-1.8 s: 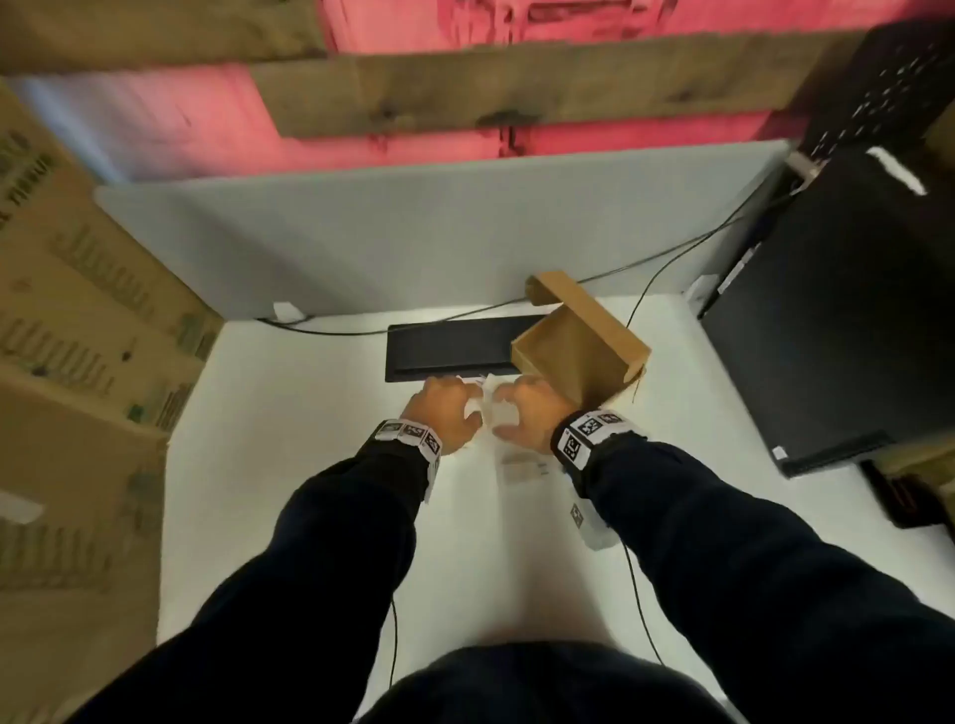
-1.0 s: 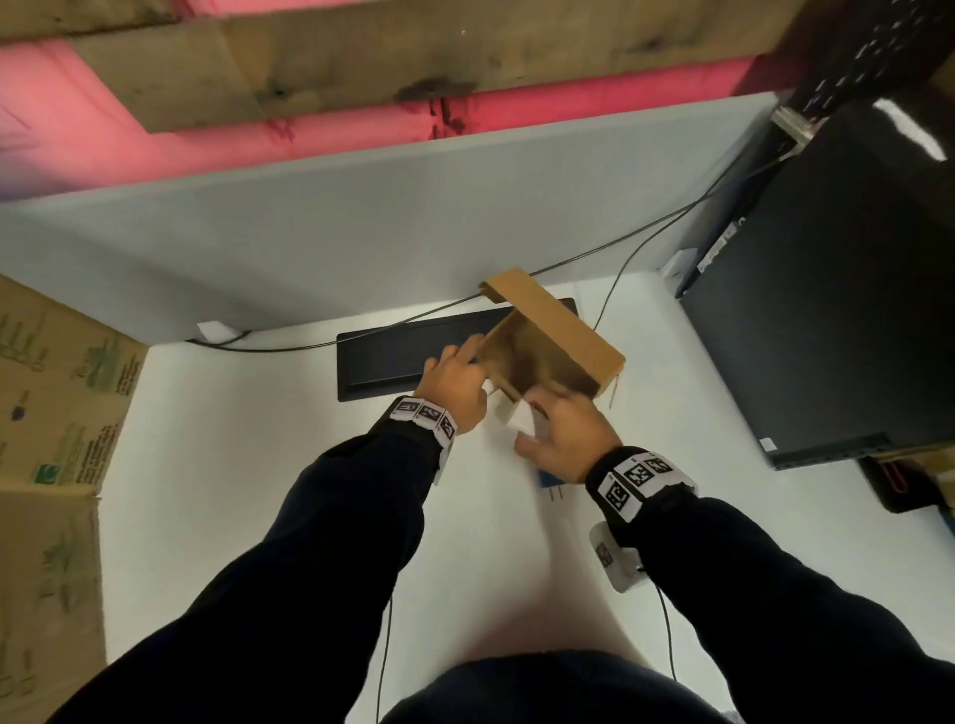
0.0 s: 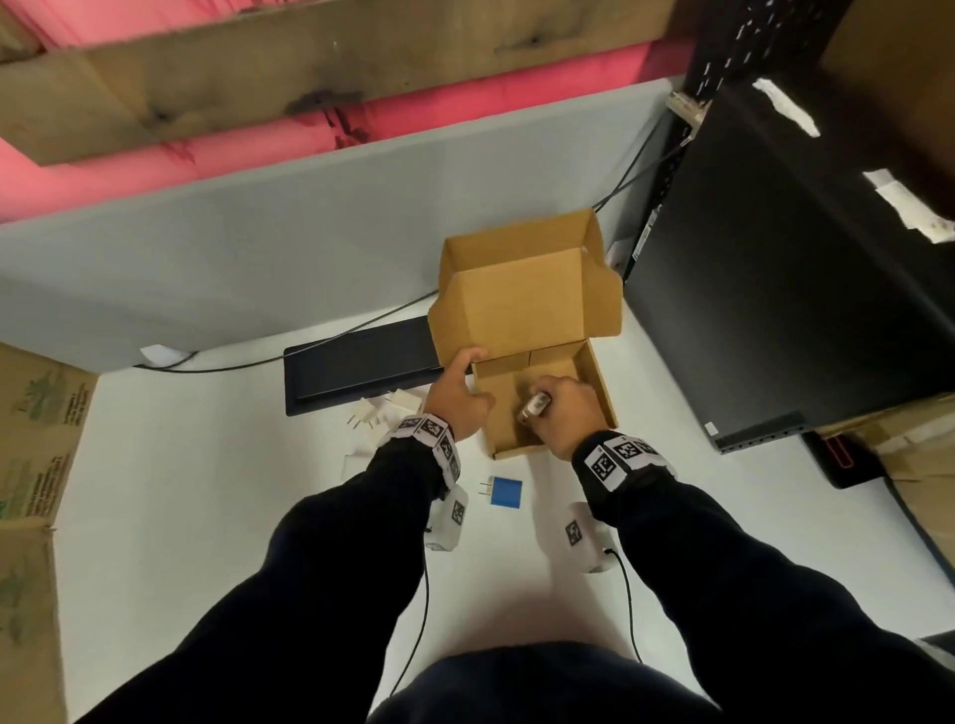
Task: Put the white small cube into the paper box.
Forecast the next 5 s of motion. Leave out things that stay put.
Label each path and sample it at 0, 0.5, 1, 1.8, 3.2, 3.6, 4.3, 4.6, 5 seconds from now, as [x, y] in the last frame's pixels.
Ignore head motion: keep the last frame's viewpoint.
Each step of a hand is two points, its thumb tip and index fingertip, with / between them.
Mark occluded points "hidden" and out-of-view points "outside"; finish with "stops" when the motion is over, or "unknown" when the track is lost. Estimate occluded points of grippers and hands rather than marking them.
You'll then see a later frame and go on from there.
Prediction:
blue cube charger: [506, 491] [506, 491] [506, 491] [506, 506] [515, 447] stops
white cube charger: [536, 405] [507, 399] stops
white cube charger: hidden hidden hidden hidden [454, 408] [542, 402] [544, 445] stops
left hand: [494, 397]/[496, 357] [496, 406]/[505, 357] [488, 410]/[499, 361] [451, 458]/[461, 440] [464, 423]/[456, 387] [527, 419]/[527, 378] [503, 446]/[504, 438] [457, 418]/[464, 406] [365, 497]/[368, 454]
right hand: [531, 416]/[529, 395] [509, 401]/[519, 404] [517, 389]/[518, 387] [509, 509]/[506, 496] [518, 396]/[521, 400] [546, 406]/[543, 390] [556, 429]/[560, 429] [550, 426]/[548, 424] [447, 442]/[449, 428]

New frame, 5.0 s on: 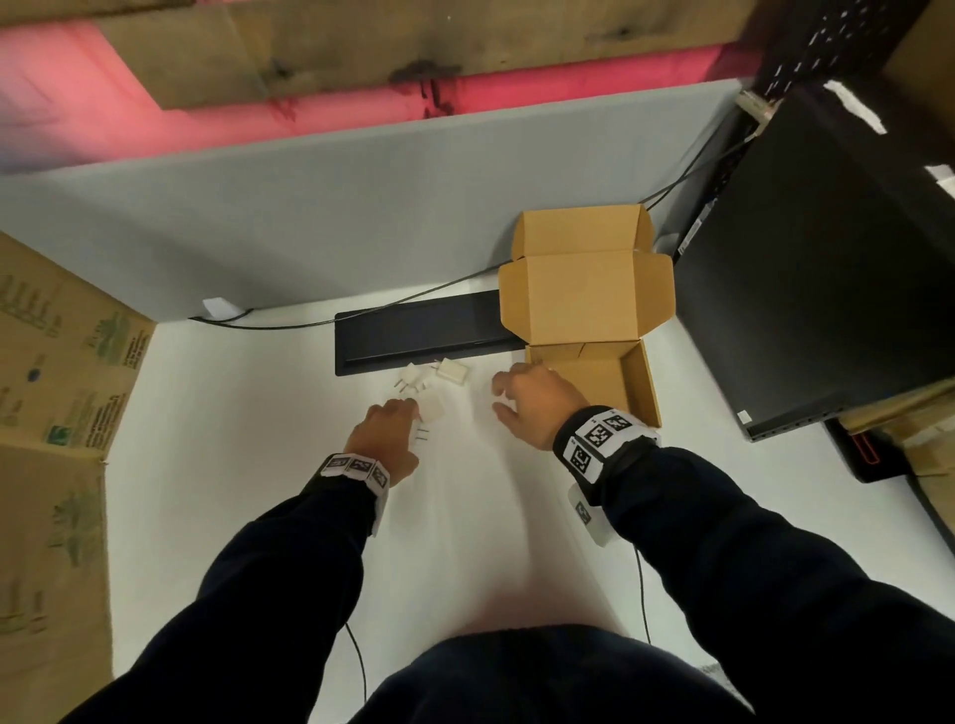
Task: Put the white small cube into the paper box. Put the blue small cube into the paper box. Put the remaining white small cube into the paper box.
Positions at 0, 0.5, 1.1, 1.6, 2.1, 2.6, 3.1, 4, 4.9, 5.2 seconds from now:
white cube charger: [413, 433] [376, 415] [518, 375] [569, 380] [575, 386] [548, 385] [570, 387] stops
white cube charger: [430, 405] [416, 398] [553, 377] [592, 381] [590, 381] [569, 380] [596, 366] stops
white cube charger: [410, 376] [410, 376] [410, 376] [410, 376] [410, 376] [410, 376] [436, 373] [489, 367] [567, 368] [569, 365]
white cube charger: [452, 372] [452, 372] [452, 372] [452, 372] [452, 372] [452, 372] [462, 370] [532, 361] [588, 368] [588, 366]
left hand: [409, 455]/[413, 415] [393, 424]/[384, 397] [519, 395]/[527, 353] [584, 394]/[575, 362] [560, 401]/[559, 391] [556, 379]/[548, 380] [431, 385]/[434, 366] [490, 370]/[498, 349] [557, 387]/[566, 385] [550, 395]/[567, 384]
right hand: [498, 405]/[498, 393] [440, 423]/[409, 401] [553, 398]/[547, 366] [607, 388]/[599, 382] [610, 384]/[604, 385] [567, 380]/[573, 378] [473, 387]/[468, 367] [552, 387]/[523, 347] [597, 403]/[588, 396] [590, 400]/[585, 399]

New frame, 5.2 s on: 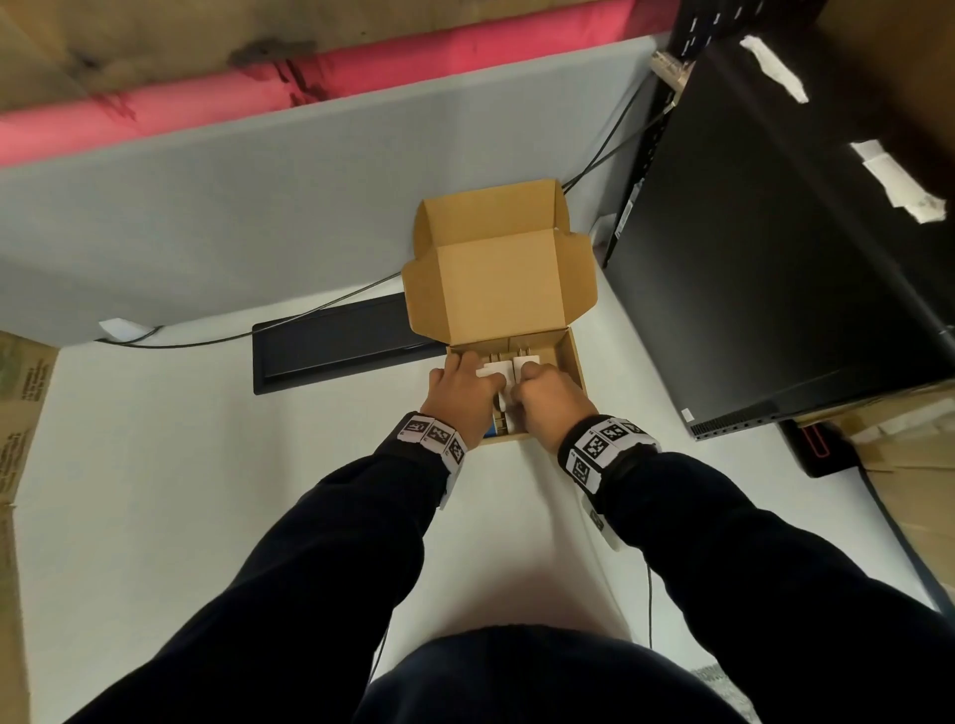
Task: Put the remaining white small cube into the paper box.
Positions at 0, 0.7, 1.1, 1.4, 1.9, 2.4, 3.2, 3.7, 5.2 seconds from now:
white cube charger: [497, 372] [497, 373] [497, 375] [505, 362] [529, 369] hidden hidden hidden [430, 421]
white cube charger: [525, 366] [527, 364] [524, 367] [530, 372] [560, 363] [552, 374] [540, 391] [539, 392] [460, 456]
left hand: [477, 405]/[498, 390] [478, 408]/[498, 404] [472, 404]/[494, 399] [502, 373]/[522, 304] [519, 401]/[534, 375] [515, 418]/[522, 373] [513, 419]/[521, 369] [512, 420]/[518, 372] [404, 339]/[406, 343]
right hand: [522, 407]/[518, 405] [508, 409]/[513, 403] [519, 398]/[513, 400] [550, 371]/[521, 351] [557, 374]/[563, 353] [552, 393]/[561, 400] [563, 390]/[569, 406] [555, 393]/[565, 410] [550, 333]/[556, 307]

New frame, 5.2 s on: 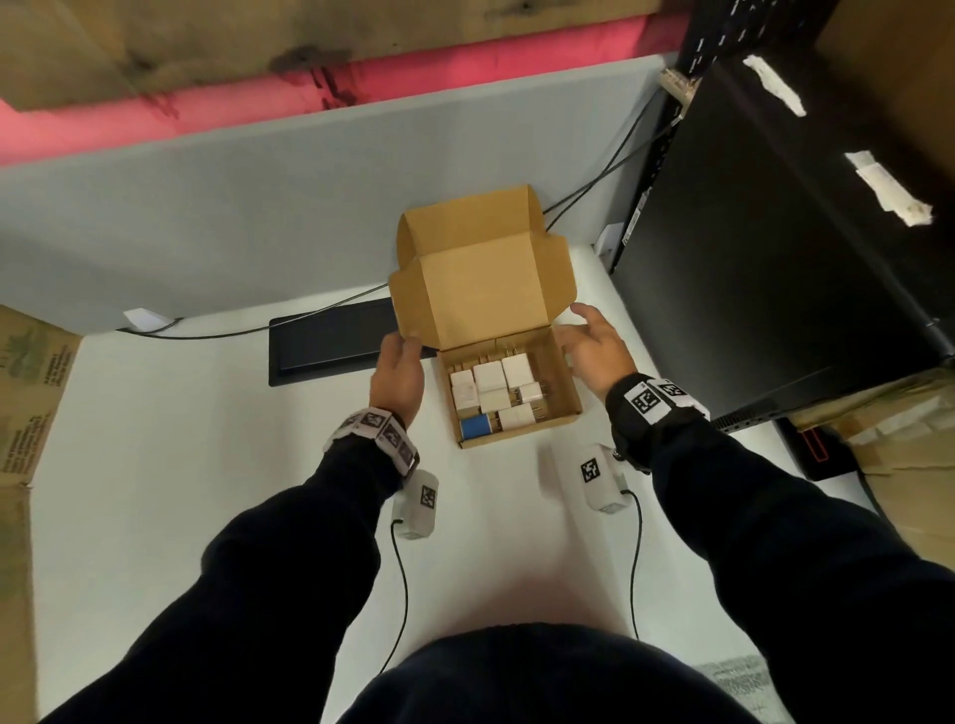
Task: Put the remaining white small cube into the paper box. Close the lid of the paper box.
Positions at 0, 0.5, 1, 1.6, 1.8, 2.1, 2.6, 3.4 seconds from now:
brown cardboard box: [500, 363] [440, 393] [426, 435] [441, 477] [435, 473] [431, 475] [429, 469] [427, 419]
left hand: [419, 334]/[420, 339] [299, 339]/[372, 378] [304, 351]/[354, 360] [379, 484]/[372, 435] [373, 479]/[367, 480] [383, 485]/[379, 520] [374, 475]/[375, 509] [382, 459]/[382, 458]
right hand: [560, 332]/[565, 308] [541, 296]/[493, 346] [521, 324]/[490, 361] [498, 474]/[499, 436] [488, 473]/[513, 467] [479, 476]/[502, 510] [478, 489]/[486, 511] [480, 453]/[493, 438]

